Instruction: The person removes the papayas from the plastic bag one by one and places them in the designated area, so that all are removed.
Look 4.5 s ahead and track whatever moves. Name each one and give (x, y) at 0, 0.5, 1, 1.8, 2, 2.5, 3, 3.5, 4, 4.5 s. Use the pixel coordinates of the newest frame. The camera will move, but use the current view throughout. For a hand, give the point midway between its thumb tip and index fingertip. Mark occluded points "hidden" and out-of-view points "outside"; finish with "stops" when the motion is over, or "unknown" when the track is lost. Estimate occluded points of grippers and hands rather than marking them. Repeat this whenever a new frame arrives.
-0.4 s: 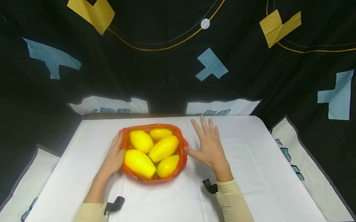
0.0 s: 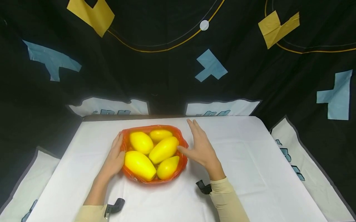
long oval yellow papaya: (164, 150) (164, 150) (164, 150) (161, 151) (161, 151) (160, 153) (162, 151) (167, 151) (180, 141) (189, 136)
right hand: (178, 133) (169, 135) (162, 142) (154, 148) (153, 149) (154, 151) (156, 149) (160, 147) (172, 141) (182, 136)

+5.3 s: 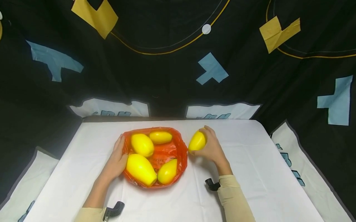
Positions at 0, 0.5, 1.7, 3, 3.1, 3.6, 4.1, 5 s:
right hand: (191, 141) (191, 144) (194, 136) (171, 127) (170, 127) (159, 127) (148, 132) (135, 141)

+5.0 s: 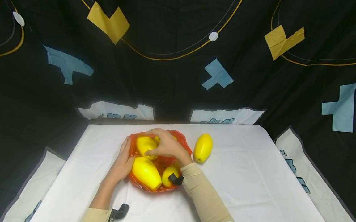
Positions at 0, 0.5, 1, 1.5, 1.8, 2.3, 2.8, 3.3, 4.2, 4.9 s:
pear-shaped yellow papaya: (147, 147) (146, 147) (147, 147) (150, 149) (152, 147) (159, 144) (169, 135) (182, 132) (204, 132) (211, 136)
right hand: (141, 144) (137, 148) (138, 149) (143, 149) (146, 148) (153, 144) (162, 136) (176, 132) (197, 132) (204, 135)

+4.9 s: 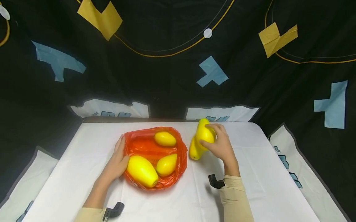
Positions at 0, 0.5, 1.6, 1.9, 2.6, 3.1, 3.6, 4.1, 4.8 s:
pear-shaped yellow papaya: (205, 134) (212, 138) (218, 147) stops
right hand: (199, 133) (206, 137) (212, 144) (212, 144) (213, 136) (206, 128) (196, 125) (180, 127) (166, 128)

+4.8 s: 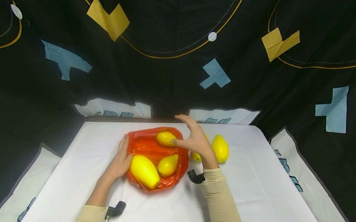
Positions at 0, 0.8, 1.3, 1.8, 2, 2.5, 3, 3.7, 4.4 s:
large yellow papaya: (145, 171) (145, 171) (145, 171) (145, 171) (145, 171) (145, 171) (146, 171) (157, 158) (177, 149)
right hand: (169, 128) (149, 138) (140, 150) (136, 160) (134, 163) (133, 166) (135, 167) (148, 153) (169, 142)

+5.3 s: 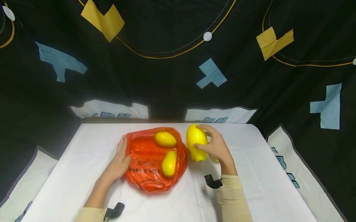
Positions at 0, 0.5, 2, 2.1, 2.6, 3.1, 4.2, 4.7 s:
large yellow papaya: (197, 143) (209, 143) (232, 148) (234, 149) (240, 152) (241, 157) stops
right hand: (191, 135) (203, 135) (228, 140) (230, 140) (236, 144) (237, 148) (236, 149) (239, 141)

